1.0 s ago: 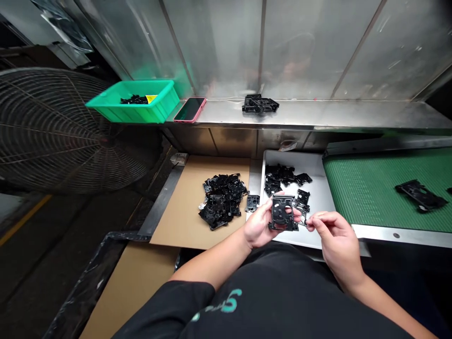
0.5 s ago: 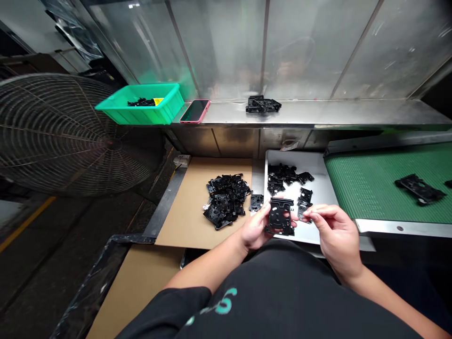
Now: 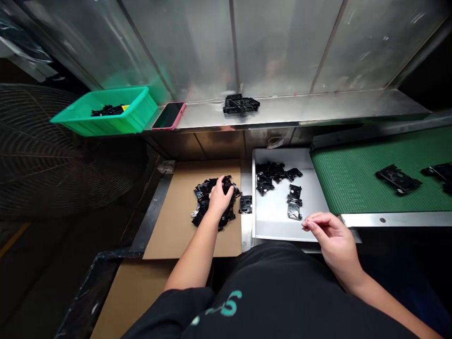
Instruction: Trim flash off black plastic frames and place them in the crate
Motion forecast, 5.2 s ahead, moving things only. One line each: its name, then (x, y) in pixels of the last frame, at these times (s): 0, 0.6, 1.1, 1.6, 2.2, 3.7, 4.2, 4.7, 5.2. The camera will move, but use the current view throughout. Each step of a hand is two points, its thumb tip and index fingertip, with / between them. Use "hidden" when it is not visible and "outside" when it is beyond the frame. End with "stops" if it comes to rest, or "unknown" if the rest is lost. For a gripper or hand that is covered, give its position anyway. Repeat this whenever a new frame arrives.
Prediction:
black plastic frame: hidden (316, 192) (331, 207) (313, 219) (272, 224) (329, 223) (313, 233) (301, 232) (243, 191)
thin metal trimming blade: (303, 224) (330, 214) hidden hidden (292, 217) (327, 218) (319, 221) (310, 221) (312, 226)
left hand: (233, 189)/(225, 177) (302, 175)/(328, 181) (315, 187)/(334, 183) (293, 201)/(317, 190) (250, 212)/(280, 195) (299, 219)/(332, 195) (282, 225)/(318, 202) (271, 227)/(308, 201) (251, 192)/(247, 185)
right hand: (308, 223)/(310, 225) (335, 213)/(337, 216) (339, 214)/(339, 218) (322, 219)/(322, 226) (295, 221)/(295, 224) (331, 218)/(333, 221) (322, 219)/(324, 222) (315, 218)/(316, 222) (316, 220)/(318, 224)

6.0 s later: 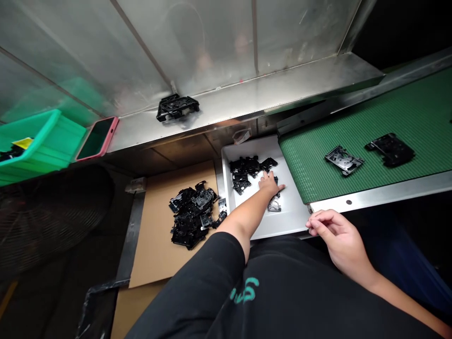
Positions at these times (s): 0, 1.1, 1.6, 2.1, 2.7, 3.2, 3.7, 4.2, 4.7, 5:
black plastic frame: (274, 184) (262, 228) (243, 243) (203, 207) hidden hidden hidden hidden hidden hidden
black plastic frame: hidden hidden hidden hidden (246, 166) (245, 162) (243, 201) (248, 236) (240, 250) (241, 248)
thin metal trimming blade: (308, 227) (276, 215) (258, 230) (266, 235) (302, 221) (307, 219) (287, 224) (258, 235) (243, 243) (242, 242)
left hand: (284, 185)/(273, 174) (248, 208)/(267, 204) (228, 220)/(250, 215) (211, 207)/(208, 199) (258, 168)/(254, 163) (253, 158)/(251, 158) (229, 188)/(246, 192) (228, 216)/(251, 212) (217, 228)/(249, 221) (219, 226)/(250, 222)
right hand: (311, 222)/(312, 225) (288, 215)/(293, 217) (269, 228)/(273, 231) (272, 226)/(274, 229) (306, 216)/(307, 217) (310, 213)/(311, 215) (289, 217)/(293, 221) (263, 233)/(266, 236) (248, 240)/(250, 244) (247, 239)/(251, 244)

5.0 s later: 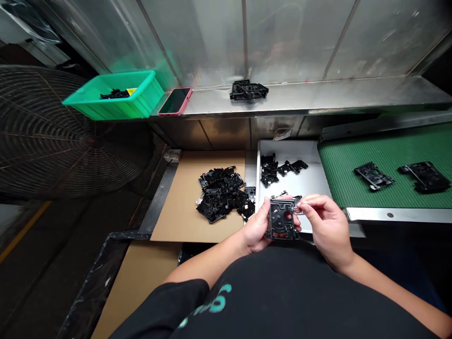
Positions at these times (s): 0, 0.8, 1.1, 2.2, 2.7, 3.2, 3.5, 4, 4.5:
black plastic frame: (283, 218) (286, 221) (283, 224) (245, 194) hidden hidden hidden hidden hidden
black plastic frame: hidden hidden hidden hidden hidden (271, 163) (280, 170) (299, 208) (288, 214)
thin metal trimming blade: (297, 207) (297, 209) (291, 216) (297, 218) (320, 214) (344, 211) (338, 207) (320, 201) (288, 219)
left hand: (267, 194)/(293, 200) (271, 196)/(295, 200) (272, 199)/(294, 203) (250, 195)/(248, 193) (266, 173)/(266, 170) (280, 165)/(277, 161) (282, 159)/(282, 164) (285, 180)/(301, 188) (275, 183)/(294, 196)
right hand: (302, 205)/(305, 210) (302, 208)/(304, 212) (296, 214)/(297, 220) (302, 213)/(303, 217) (326, 208)/(327, 213) (349, 207)/(349, 210) (343, 202)/(344, 208) (327, 198)/(330, 201) (293, 219)/(295, 219)

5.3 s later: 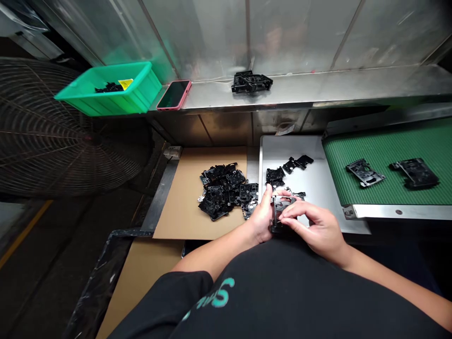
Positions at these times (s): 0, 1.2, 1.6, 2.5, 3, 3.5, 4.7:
black plastic frame: (275, 175) (275, 175) (275, 175) (278, 172) (282, 174) (302, 207) hidden
thin metal trimming blade: (278, 220) (279, 220) (290, 218) (327, 211) (341, 204) (322, 197) (335, 208)
left hand: (269, 183)/(289, 195) (271, 182)/(289, 196) (271, 184)/(289, 197) (287, 175)/(285, 166) (284, 166)/(286, 164) (293, 186)/(311, 189) (283, 175)/(282, 167)
right hand: (284, 220)/(285, 222) (287, 219)/(289, 222) (299, 214)/(302, 214) (334, 207)/(334, 210) (349, 201)/(351, 205) (331, 196)/(335, 198) (343, 205)/(343, 208)

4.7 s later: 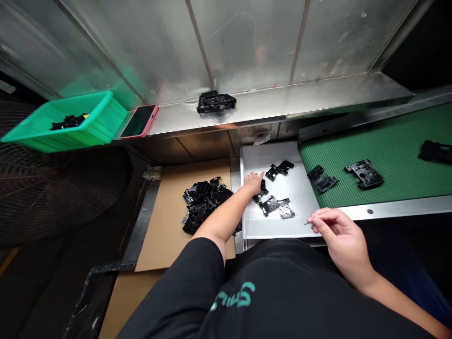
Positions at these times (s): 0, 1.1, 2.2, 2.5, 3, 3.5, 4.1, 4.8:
black plastic frame: (260, 185) (289, 216) (230, 191) (220, 192) hidden hidden hidden hidden
black plastic frame: (259, 197) (259, 197) (259, 197) (259, 197) (265, 190) (281, 193) (278, 234) (256, 247)
thin metal trimming blade: (307, 223) (305, 222) (292, 223) (299, 221) (317, 221) (320, 216) (298, 225) (264, 236)
left hand: (266, 185)/(265, 177) (287, 232)/(289, 199) (233, 198)/(228, 183) (226, 194)/(221, 182) (272, 189)/(267, 184) (268, 183)/(281, 182) (268, 198)/(295, 203) (256, 203)/(281, 204)
right hand: (314, 220)/(315, 223) (318, 220)/(323, 222) (300, 221)/(303, 223) (307, 220)/(309, 221) (325, 218)/(328, 220) (327, 213)/(331, 216) (307, 225)/(310, 226) (271, 235)/(271, 236)

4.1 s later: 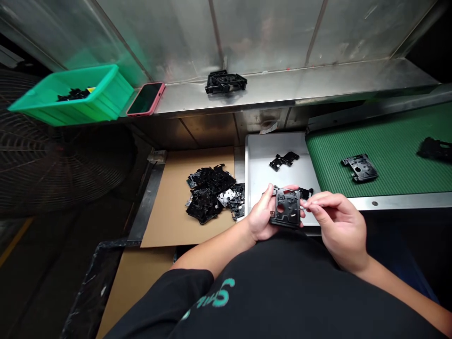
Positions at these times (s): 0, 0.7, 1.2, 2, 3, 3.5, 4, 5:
black plastic frame: (287, 207) (267, 216) (265, 215) (242, 230) (217, 183) hidden hidden hidden
black plastic frame: (277, 163) (277, 163) (277, 163) (277, 163) (277, 163) (277, 163) (275, 161) (284, 198)
thin metal trimming blade: (302, 207) (268, 216) (266, 219) (264, 220) (278, 214) (311, 209) (335, 210) (298, 205)
left hand: (273, 183)/(300, 188) (261, 186)/(286, 188) (260, 188)/(283, 191) (247, 192)/(271, 194) (228, 184)/(221, 170) (262, 167)/(260, 158) (286, 161)/(281, 158) (273, 177)/(292, 177)
right hand: (311, 207)/(315, 208) (275, 215)/(275, 217) (273, 220)/(275, 223) (274, 216)/(276, 218) (287, 208)/(289, 210) (318, 204)/(319, 207) (343, 206)/(342, 208) (309, 203)/(312, 205)

